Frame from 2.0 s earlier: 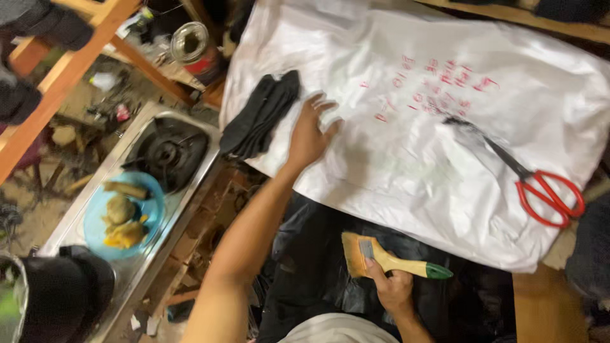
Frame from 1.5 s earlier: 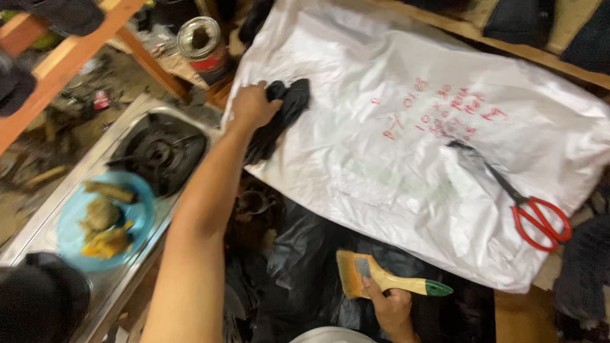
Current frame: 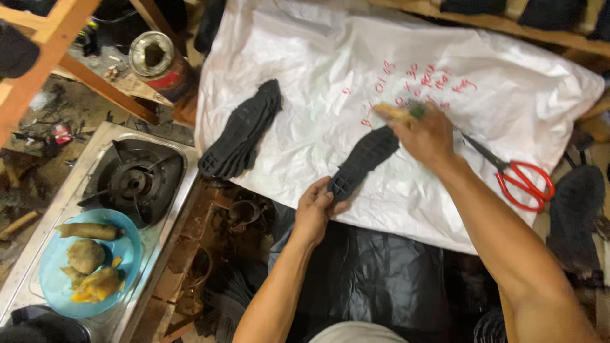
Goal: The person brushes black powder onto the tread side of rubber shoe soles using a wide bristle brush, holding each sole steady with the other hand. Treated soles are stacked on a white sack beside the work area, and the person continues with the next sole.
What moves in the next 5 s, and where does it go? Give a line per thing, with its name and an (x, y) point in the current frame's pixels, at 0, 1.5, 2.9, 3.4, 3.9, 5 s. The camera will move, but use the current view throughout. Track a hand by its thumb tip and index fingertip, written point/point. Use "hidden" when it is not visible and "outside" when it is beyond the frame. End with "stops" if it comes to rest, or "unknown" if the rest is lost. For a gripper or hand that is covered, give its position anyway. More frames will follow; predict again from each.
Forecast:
wide brush with green-tipped wooden handle: (400, 112) (367, 171) (430, 107) (399, 99) (356, 157) (417, 176)
black rubber shoe sole: (360, 164) (364, 152) (351, 159) (351, 157) (359, 140) (341, 145)
left hand: (330, 193)/(331, 177) (336, 188)/(332, 172) (328, 177)/(327, 170) (323, 181)/(324, 175) (324, 171)/(335, 170) (368, 169)/(367, 153)
right hand: (382, 126)/(391, 122) (363, 175)/(363, 162) (411, 116)/(414, 118) (371, 130)/(382, 128) (353, 164)/(355, 156) (401, 182)/(403, 169)

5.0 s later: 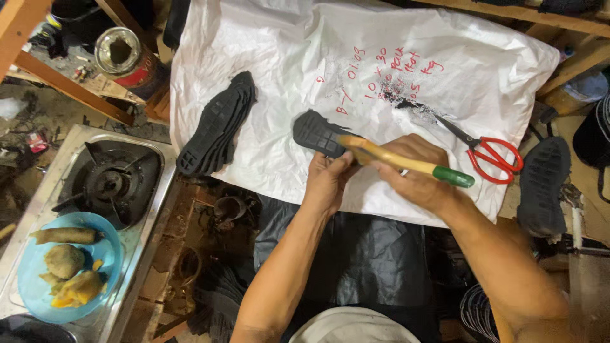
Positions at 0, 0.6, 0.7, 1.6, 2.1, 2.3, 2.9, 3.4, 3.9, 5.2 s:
wide brush with green-tipped wooden handle: (393, 158) (376, 162) (388, 150) (387, 133) (346, 103) (374, 92) (406, 90) (385, 93) (388, 175) (439, 308)
black rubber shoe sole: (320, 134) (316, 141) (317, 142) (334, 150) (326, 155) (337, 143) (331, 152) (321, 155) (310, 146) (525, 179)
left hand: (349, 157)/(346, 141) (333, 157)/(338, 145) (331, 153)/(333, 145) (327, 179)/(328, 166) (316, 189)/(309, 172) (321, 195)/(308, 166) (302, 172)/(309, 166) (287, 180)/(297, 179) (282, 165)/(287, 162) (522, 239)/(527, 217)
right hand: (378, 165)/(379, 152) (381, 168)/(370, 153) (383, 152)/(381, 146) (368, 147)/(375, 140) (339, 113)/(353, 107) (356, 105)/(371, 107) (380, 99)/(381, 105) (370, 98)/(382, 109) (369, 182)/(375, 175) (419, 302)/(419, 292)

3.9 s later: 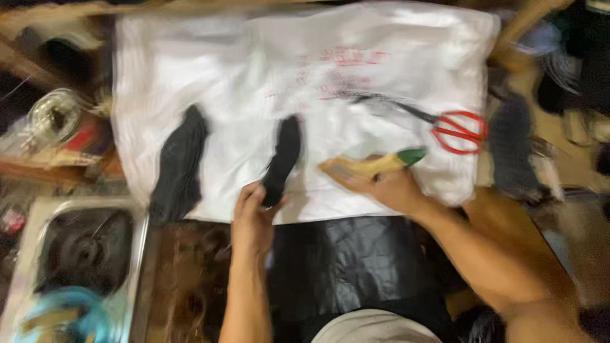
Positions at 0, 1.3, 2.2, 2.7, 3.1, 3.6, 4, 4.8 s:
wide brush with green-tipped wooden handle: (367, 169) (449, 286) (445, 235) (436, 223) (424, 230) (424, 230) (425, 237) (403, 126)
black rubber shoe sole: (283, 160) (515, 140) (508, 148) stops
stack of black rubber soles: (179, 167) (179, 167) (179, 167) (195, 156) (195, 146) (162, 76) (198, 97) (194, 114)
black rubber shoe sole: hidden hidden hidden hidden hidden hidden (199, 95) (310, 150)
left hand: (259, 186)/(265, 181) (509, 198)/(509, 176) (205, 141)/(178, 130) (208, 203)/(174, 174) (225, 180)/(172, 148) (194, 124)/(146, 90) (223, 144)/(185, 114) (301, 192)/(283, 172)
right hand: (350, 181)/(355, 171) (429, 284)/(427, 274) (424, 247)/(420, 232) (413, 237)/(408, 224) (401, 242)/(397, 230) (397, 245)/(393, 234) (400, 250)/(397, 240) (384, 139)/(385, 126)

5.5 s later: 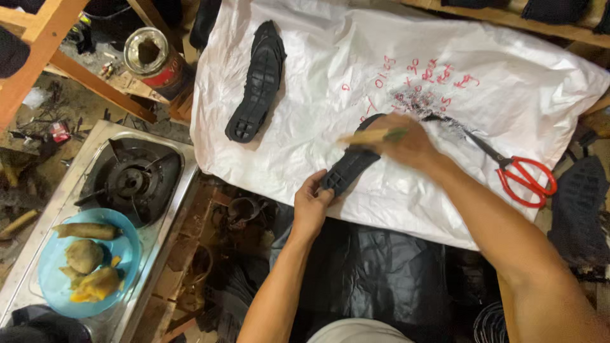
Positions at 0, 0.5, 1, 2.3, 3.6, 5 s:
wide brush with green-tipped wooden handle: (370, 136) (385, 154) (383, 142) (383, 160) (364, 130) (418, 126)
black rubber shoe sole: (353, 160) (361, 147) (361, 153) (360, 150) (344, 157) (358, 142)
left hand: (331, 190)/(326, 171) (334, 186)/(330, 166) (334, 189)/(327, 169) (333, 187)/(329, 169) (321, 177)/(326, 170) (338, 168)/(337, 157)
right hand: (369, 138)/(363, 135) (381, 161)/(378, 154) (380, 158)/(377, 151) (378, 166)/(387, 159) (368, 138)/(381, 131) (397, 136)/(400, 137)

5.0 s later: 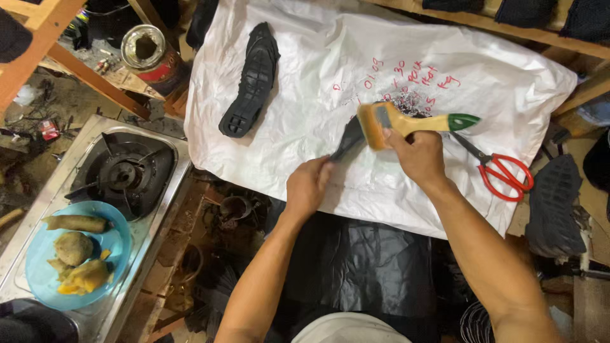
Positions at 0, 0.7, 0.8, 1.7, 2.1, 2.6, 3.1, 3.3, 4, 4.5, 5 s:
wide brush with green-tipped wooden handle: (405, 125) (361, 144) (345, 151) (366, 111) (393, 129) (344, 182) (352, 189) (355, 189) (414, 176) (424, 134) (383, 104)
black rubber shoe sole: (348, 141) (343, 140) (343, 141) (338, 153) (314, 158) (503, 170) (524, 202) (533, 200) (556, 198) stops
black rubber shoe sole: (252, 82) (252, 82) (252, 82) (252, 82) (252, 82) (252, 82) (252, 82) (252, 82) (255, 80) (337, 150) (345, 154)
left hand: (329, 165)/(328, 155) (318, 173)/(326, 176) (316, 176)/(323, 178) (307, 176)/(313, 178) (290, 174)/(297, 163) (453, 198)/(459, 170) (494, 232)/(492, 222) (517, 226)/(500, 211) (252, 125)/(233, 99) (318, 176)/(306, 158) (312, 188)/(308, 173)
right hand: (385, 134)/(389, 136) (349, 159)/(354, 152) (343, 163)/(352, 156) (361, 122)/(370, 116) (378, 142)/(381, 141) (407, 219)/(412, 215) (339, 191)/(334, 201) (344, 193)/(339, 203) (397, 179)/(392, 179) (404, 138)/(406, 141) (373, 117)/(382, 116)

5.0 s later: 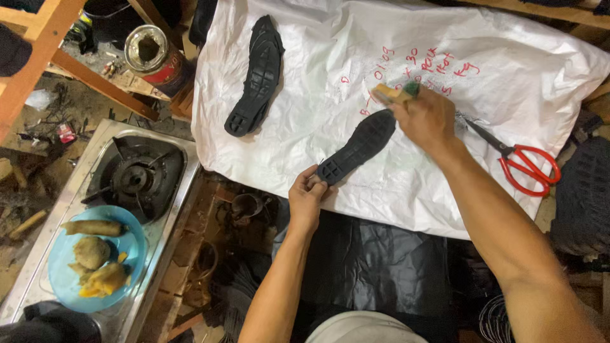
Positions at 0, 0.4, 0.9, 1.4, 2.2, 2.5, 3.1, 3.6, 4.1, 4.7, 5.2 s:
wide brush with green-tipped wooden handle: (396, 94) (394, 112) (369, 151) (354, 159) (407, 94) (402, 107) (431, 109) (430, 105) (359, 134) (371, 131) (401, 87)
black rubber shoe sole: (356, 149) (359, 149) (365, 141) (368, 138) (364, 145) (363, 147) (365, 149) (367, 139) (343, 155) (362, 129) (357, 138)
left hand: (323, 183)/(318, 168) (328, 179)/(322, 163) (335, 180)/(326, 162) (335, 181)/(323, 162) (334, 182)/(323, 166) (335, 180)/(323, 163) (323, 166)/(322, 153) (356, 186)/(354, 164) (315, 174)/(319, 166) (329, 164)/(331, 155) (324, 167)/(326, 159)
right hand: (385, 109)/(394, 107) (383, 124)/(394, 112) (372, 161)/(368, 154) (359, 158)/(364, 148) (395, 115)/(397, 110) (392, 125)/(406, 126) (406, 120)/(410, 115) (410, 114)/(414, 112) (358, 143)/(362, 134) (363, 140)/(367, 136) (390, 99)/(402, 101)

